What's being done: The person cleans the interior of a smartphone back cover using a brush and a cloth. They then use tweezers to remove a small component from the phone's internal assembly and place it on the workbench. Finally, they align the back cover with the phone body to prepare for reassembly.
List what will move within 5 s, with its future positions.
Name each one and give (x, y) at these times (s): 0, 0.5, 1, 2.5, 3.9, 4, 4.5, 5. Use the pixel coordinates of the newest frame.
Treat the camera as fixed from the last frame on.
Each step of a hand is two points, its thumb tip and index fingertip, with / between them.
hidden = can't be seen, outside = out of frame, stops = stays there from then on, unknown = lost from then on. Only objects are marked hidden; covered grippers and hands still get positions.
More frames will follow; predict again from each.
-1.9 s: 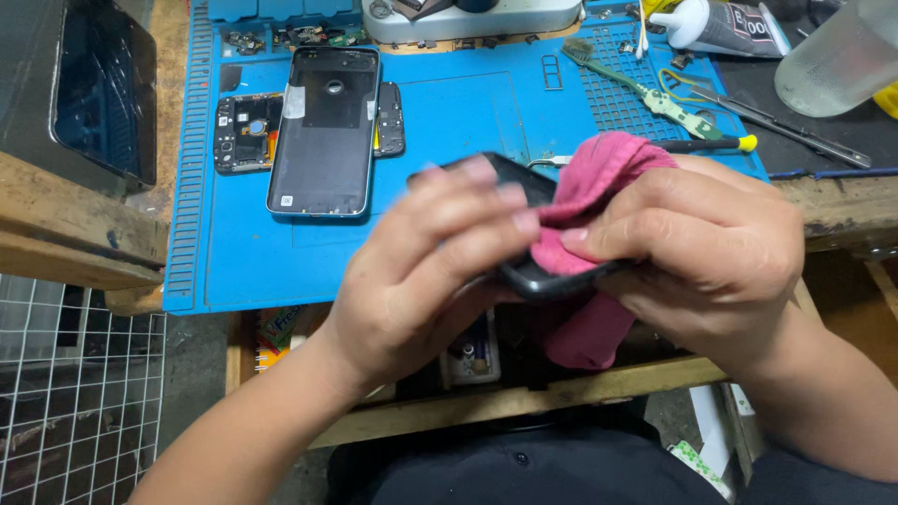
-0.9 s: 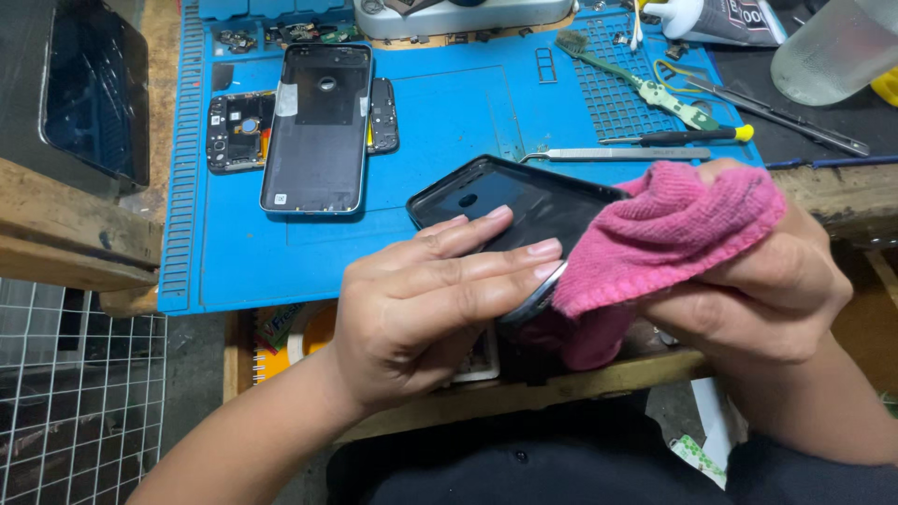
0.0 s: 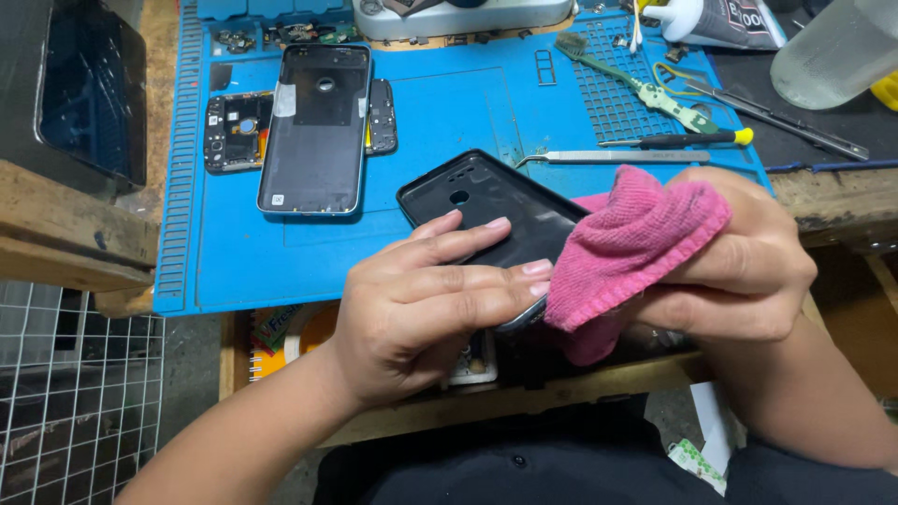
black phone case: (505, 224) (485, 200) (483, 199) (459, 199) (470, 203) (469, 204) (492, 220) (495, 230)
pink cloth: (631, 252) (552, 263) (576, 239) (533, 242) (515, 256) (518, 262) (572, 259) (566, 268)
left hand: (480, 315)/(530, 294) (464, 300)/(503, 291) (465, 293)/(511, 279) (468, 279)/(516, 235) (486, 298)/(488, 275) (484, 305)/(486, 285) (485, 304)/(472, 303) (493, 327)/(491, 319)
right hand: (602, 320)/(605, 295) (558, 309)/(514, 302) (567, 276)/(569, 261) (527, 303)/(530, 279) (518, 322)/(513, 294) (523, 329)/(516, 297) (555, 246)/(539, 198) (509, 196)/(478, 153)

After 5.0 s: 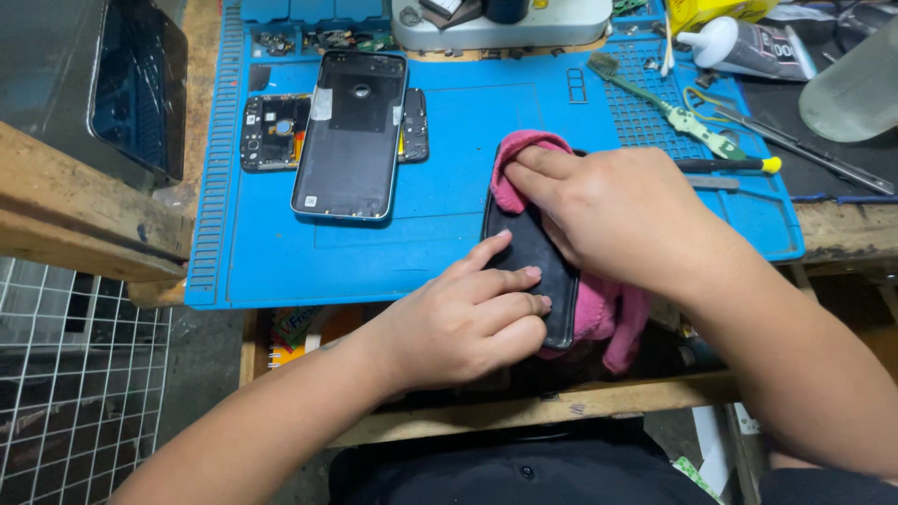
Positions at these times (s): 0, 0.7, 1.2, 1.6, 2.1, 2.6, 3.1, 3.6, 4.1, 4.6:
black phone case: (530, 245) (537, 244) (536, 243) (531, 245) (524, 244) (526, 243) (525, 232) (551, 250) (560, 275) (546, 285)
pink cloth: (596, 288) (610, 210) (614, 242) (601, 302) (569, 310) (576, 300) (601, 223) (731, 241) (660, 281) (622, 315)
left hand: (522, 339)/(521, 331) (524, 337)/(519, 332) (525, 340)/(517, 333) (523, 340)/(523, 329) (527, 333)/(526, 325) (526, 334)/(523, 325) (510, 327)/(509, 325) (482, 307)/(468, 321) (481, 314)/(500, 287) (467, 324)/(483, 311)
right hand: (546, 214)/(519, 171) (646, 146)/(657, 131) (633, 151)/(630, 142) (520, 189)/(513, 163) (525, 194)/(511, 164) (526, 184)/(511, 154) (707, 118)/(678, 115) (765, 145)/(749, 128) (627, 228)/(620, 203) (585, 252)/(570, 236)

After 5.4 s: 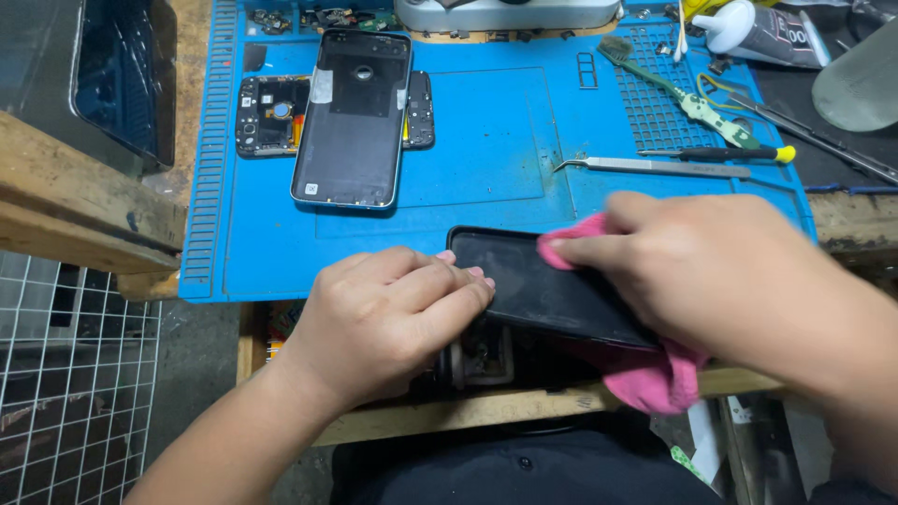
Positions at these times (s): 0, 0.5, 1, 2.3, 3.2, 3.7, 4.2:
black phone case: (554, 288) (562, 276) (554, 301) outside (210, 38) stops
pink cloth: (648, 358) (811, 330) (676, 330) stops
phone body with exposed battery: (334, 115) (334, 115) (334, 115) (334, 115) (315, 116) (310, 116) (320, 132)
curved metal tweezers: (654, 167) (654, 167) (654, 167) (654, 167) (623, 118) (667, 143) (667, 143)
left hand: (469, 296)/(479, 287) (458, 294)/(482, 264) (454, 299)/(488, 277) (232, 68)/(237, 27) (274, 173)/(260, 60) (296, 175)/(264, 46) (315, 195)/(279, 61)
right hand: (620, 277)/(562, 244) (815, 298)/(806, 243) (832, 237)/(847, 191) (700, 134)/(697, 117) (644, 146)/(632, 125) (523, 209)/(464, 191) (546, 179)/(506, 169)

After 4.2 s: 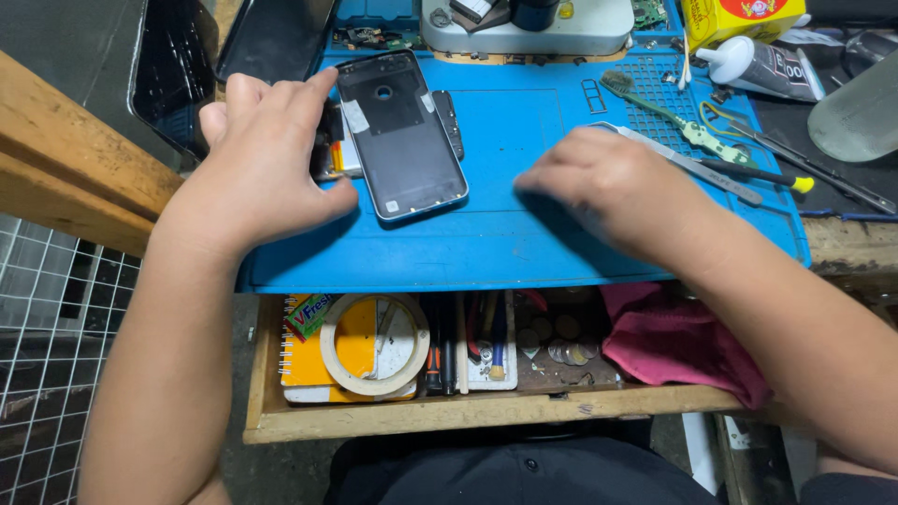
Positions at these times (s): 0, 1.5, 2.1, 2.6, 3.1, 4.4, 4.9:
light blue phone back cover: (401, 136) (644, 92) (620, 125) (568, 187) (569, 195) (653, 109) (656, 121)
phone body with exposed battery: (358, 136) (539, 210) (553, 212) (553, 212) (553, 212) (539, 204) (570, 212)
left hand: (347, 195)/(325, 71) (519, 264)/(516, 130) (468, 150)/(438, 163) (479, 188)/(494, 159) (464, 198)/(488, 182) (500, 258)/(501, 169) (518, 245)/(502, 207)
right hand: (565, 190)/(529, 179) (741, 94)/(717, 60) (737, 112)/(713, 100) (669, 192)/(657, 187) (630, 249)/(594, 192) (713, 160)/(693, 98) (671, 177)/(666, 127)

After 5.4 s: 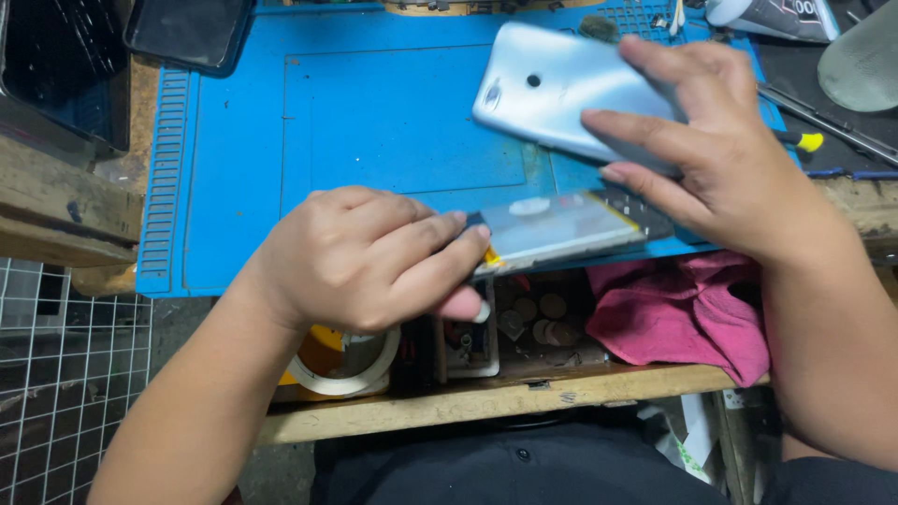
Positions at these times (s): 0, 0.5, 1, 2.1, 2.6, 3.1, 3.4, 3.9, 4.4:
light blue phone back cover: (582, 98) (558, 157) stops
phone body with exposed battery: (550, 234) (554, 261) (551, 259) (525, 261) (521, 258) (520, 259) (521, 258) (528, 261) (521, 257)
curved metal tweezers: (628, 99) (628, 99) (634, 94) (582, 273) (583, 267) (581, 268) (575, 271) (589, 266) (568, 274)
left hand: (493, 304)/(475, 235) (491, 329)/(480, 256) (492, 333)/(476, 260) (490, 337)/(472, 259) (484, 334)/(464, 261) (492, 336)/(472, 259) (495, 334)/(471, 257) (497, 335)/(480, 254) (482, 325)/(468, 253)
right hand: (610, 175)/(592, 124) (680, 126)/(672, 87) (677, 118)/(670, 89) (635, 287)/(606, 275) (646, 284)/(610, 273) (638, 290)/(609, 277) (644, 295)/(604, 277) (625, 283)/(601, 276) (640, 332)/(586, 284)

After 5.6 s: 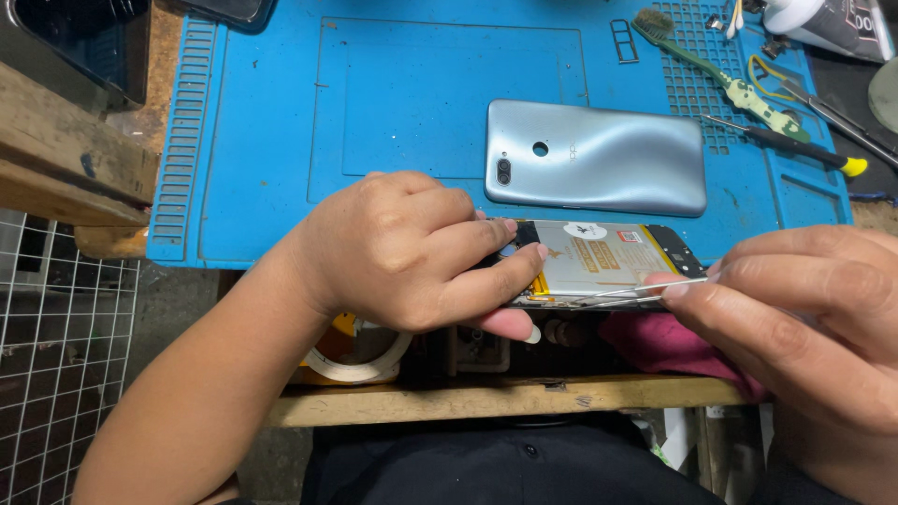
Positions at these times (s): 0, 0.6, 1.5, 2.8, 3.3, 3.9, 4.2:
curved metal tweezers: (671, 286) (666, 285) (661, 283) (679, 391) (592, 354) (592, 365) (668, 284)
right hand: (664, 318)/(675, 291) (660, 319)/(670, 291) (655, 323)/(663, 289) (638, 343)/(650, 317) (595, 313)/(581, 297) (612, 323)/(594, 298) (663, 315)/(654, 284)

